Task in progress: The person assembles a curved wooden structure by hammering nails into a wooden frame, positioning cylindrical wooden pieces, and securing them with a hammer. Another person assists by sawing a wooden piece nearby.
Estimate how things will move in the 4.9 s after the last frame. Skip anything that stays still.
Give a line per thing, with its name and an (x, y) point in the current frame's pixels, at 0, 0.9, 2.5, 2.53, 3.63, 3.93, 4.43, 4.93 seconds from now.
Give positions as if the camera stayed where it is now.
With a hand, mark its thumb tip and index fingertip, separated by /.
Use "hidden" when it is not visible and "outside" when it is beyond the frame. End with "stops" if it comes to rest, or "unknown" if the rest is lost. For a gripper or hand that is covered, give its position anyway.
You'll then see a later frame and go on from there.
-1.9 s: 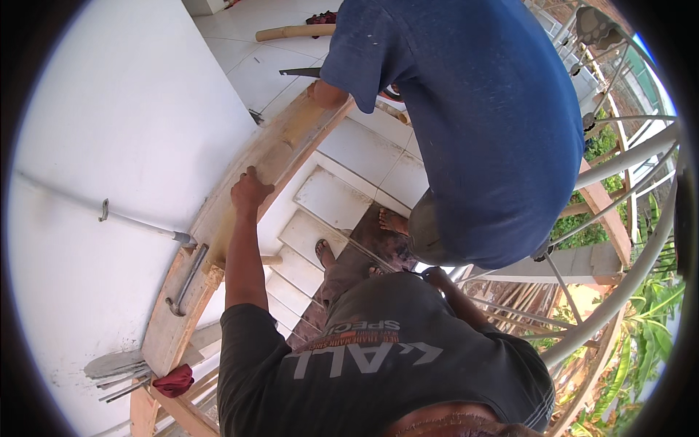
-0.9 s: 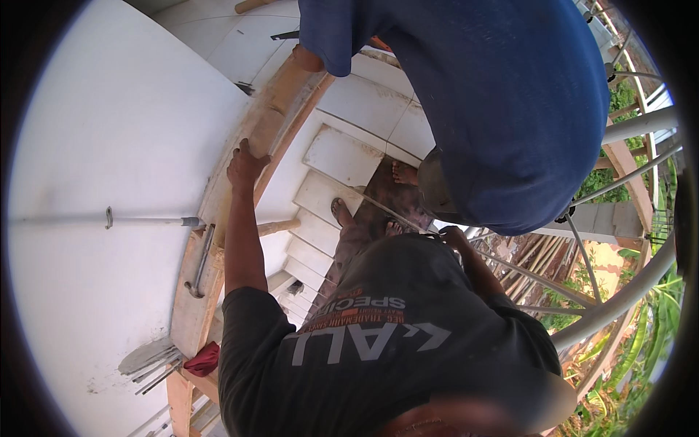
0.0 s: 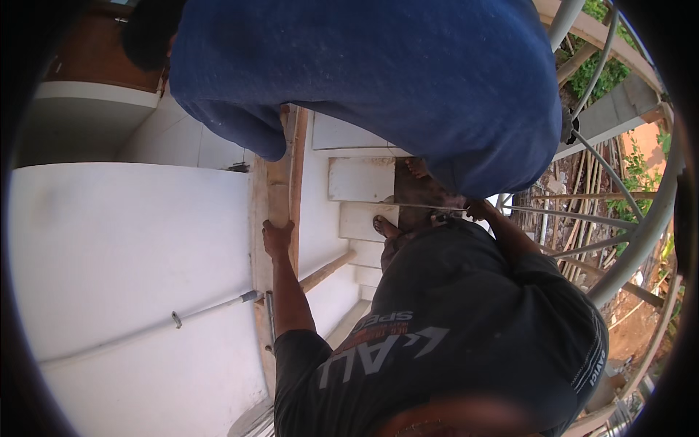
bamboo pole with wooden crosspiece: (278, 199) (288, 202) (294, 190) (294, 190) (301, 166) (308, 165) stops
left hand: (294, 223)/(269, 222) (302, 224)/(281, 225) (314, 223)/(294, 225) (316, 223)/(296, 225) (324, 226)/(293, 222) (347, 266)/(328, 263) (348, 259)/(335, 261) (350, 257)/(338, 260)
right hand: (468, 211)/(464, 208) (459, 218)/(457, 214) (411, 208)/(407, 207) (413, 209)/(409, 208) (298, 190)/(315, 181) (306, 193)/(323, 179) stops

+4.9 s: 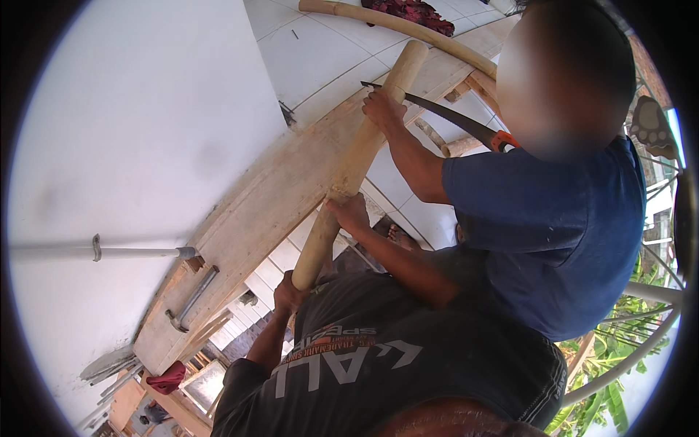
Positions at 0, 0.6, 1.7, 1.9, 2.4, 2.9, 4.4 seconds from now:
bamboo pole with wooden crosspiece: (348, 177) (348, 182) (349, 188) (350, 185) (354, 181) (346, 180) (302, 285)
left hand: (312, 284)/(294, 274) (311, 284)/(295, 272) (312, 280)/(296, 268) (311, 279)/(296, 267) (309, 274)/(295, 262) (310, 276)/(294, 260) (309, 293)/(282, 284)
right hand: (326, 202)/(345, 194) (333, 203)/(345, 199) (330, 202)/(350, 199) (328, 203)/(350, 200) (328, 198)/(348, 194) (326, 200)/(342, 188) (362, 254)/(358, 264)

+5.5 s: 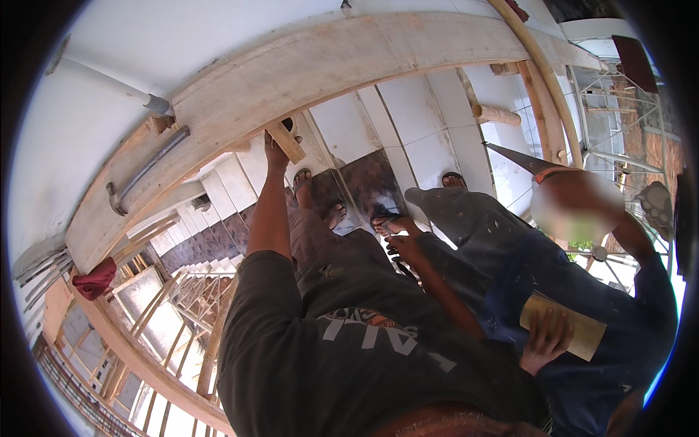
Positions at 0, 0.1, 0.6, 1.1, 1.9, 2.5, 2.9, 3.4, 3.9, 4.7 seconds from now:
claw hammer: (146, 168) (146, 168) (146, 168) (146, 168) (138, 178) (333, 183) (326, 196) (282, 171) (280, 160) (273, 162)
small bunch of nails: hidden hidden (361, 171) (281, 174) hidden hidden hidden (263, 96) hidden hidden
left hand: (291, 139)/(279, 123) (285, 133)/(277, 121) (276, 127)/(269, 111) (275, 166)/(276, 167) (215, 197)/(223, 192) (265, 144)/(258, 118) (283, 126)/(283, 97) (286, 107)/(285, 88) (285, 100)/(282, 87) (285, 112)/(281, 87)
right hand: (388, 238)/(386, 244) (384, 240)/(381, 244) (363, 185)/(361, 181) (290, 187)/(287, 185) (162, 161)/(170, 141) (314, 198)/(319, 190) (305, 194)/(308, 192) (269, 160)/(274, 160) (270, 155)/(272, 155) (267, 155)/(268, 158)

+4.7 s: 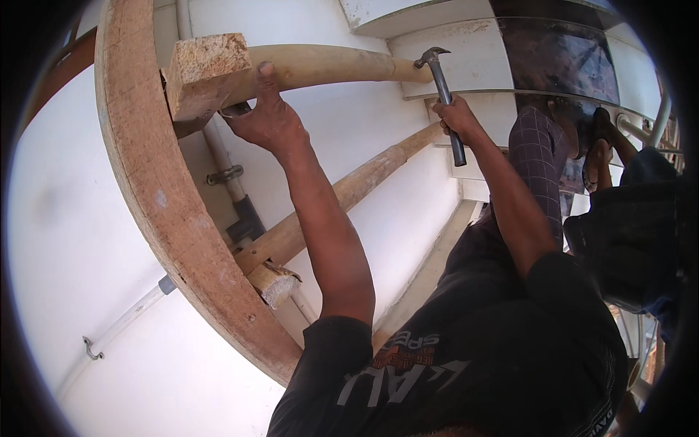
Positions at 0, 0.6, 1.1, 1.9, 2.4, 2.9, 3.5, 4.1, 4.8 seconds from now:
bamboo pole with wooden crosspiece: (322, 63) (315, 70) (306, 82) (312, 81) (317, 82) (315, 84) (314, 86) (332, 85) (326, 91)
claw hammer: (444, 98) (362, 88) (345, 109) (364, 105) (423, 111) (300, 114) (313, 118) (468, 22) (550, 59)
small bunch of nails: hidden (281, 130) (280, 138) (274, 147) (275, 147) (280, 150) hidden hidden hidden
left hand: (262, 63)/(225, 75) (242, 83)/(229, 91) (232, 94)/(234, 100) (229, 104)/(230, 114) (231, 103)/(229, 116) (240, 115)/(226, 117) (250, 124)/(241, 124) (312, 125)/(293, 126) (299, 112)/(280, 120)
right hand: (432, 105)/(440, 105) (361, 127)/(371, 102) (354, 138)/(366, 124) (377, 129)/(388, 114) (413, 118)/(422, 118) (334, 161)/(338, 125) (348, 147)/(350, 116) (508, 49)/(510, 29) (563, 85)/(568, 75)

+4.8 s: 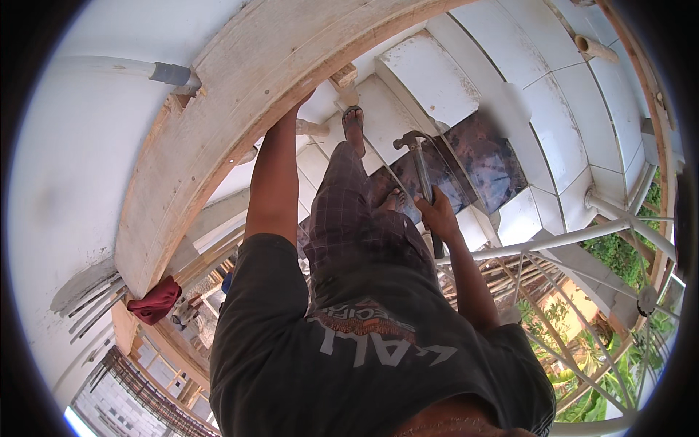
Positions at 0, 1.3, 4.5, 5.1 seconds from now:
bamboo pole with wooden crosspiece: (345, 87) (341, 64) hidden hidden
claw hammer: (424, 184) (395, 155) outside outside
left hand: (317, 68)/(302, 53) (342, 48)/(316, 24) unknown
right hand: (416, 197)/(422, 197) (383, 158)/(388, 155) unknown

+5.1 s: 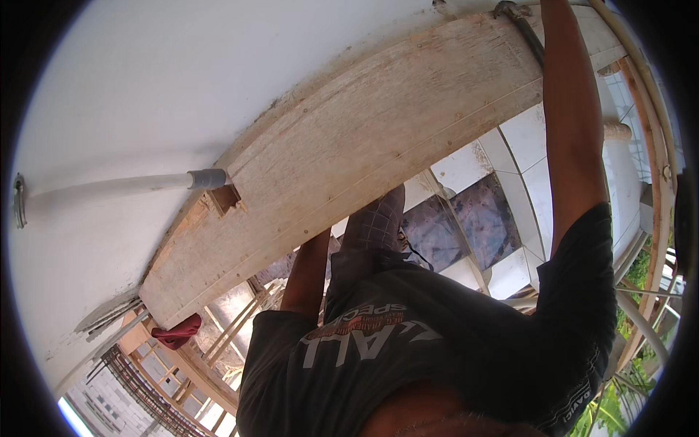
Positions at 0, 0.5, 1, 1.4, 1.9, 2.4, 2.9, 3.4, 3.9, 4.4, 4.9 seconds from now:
bamboo pole with wooden crosspiece: hidden (373, 178) (373, 178) (378, 171) (371, 162) (371, 162) (369, 154) (357, 133) (357, 122) (366, 135) (362, 124)
claw hammer: (530, 38) (530, 38) (536, 119) (530, 175) (436, 229) (405, 235) (364, 211) (311, 167) (327, 154) (362, 187) (384, 183)
metal nail: (421, 30) (388, 238) hidden hidden hidden hidden hidden hidden hidden hidden hidden
small bunch of nails: hidden (371, 238) (330, 207) hidden hidden hidden (340, 140) (347, 144) (347, 139) (347, 135) (347, 130)
right hand: outside (386, 256)/(387, 244) (544, 77)/(558, 73) (521, 178)/(512, 163) (431, 258)/(434, 244) (427, 259)/(431, 239) (390, 235)/(391, 218) (355, 189)/(347, 183) (363, 189)/(364, 169) (365, 222)/(383, 201) (372, 234)/(380, 205)

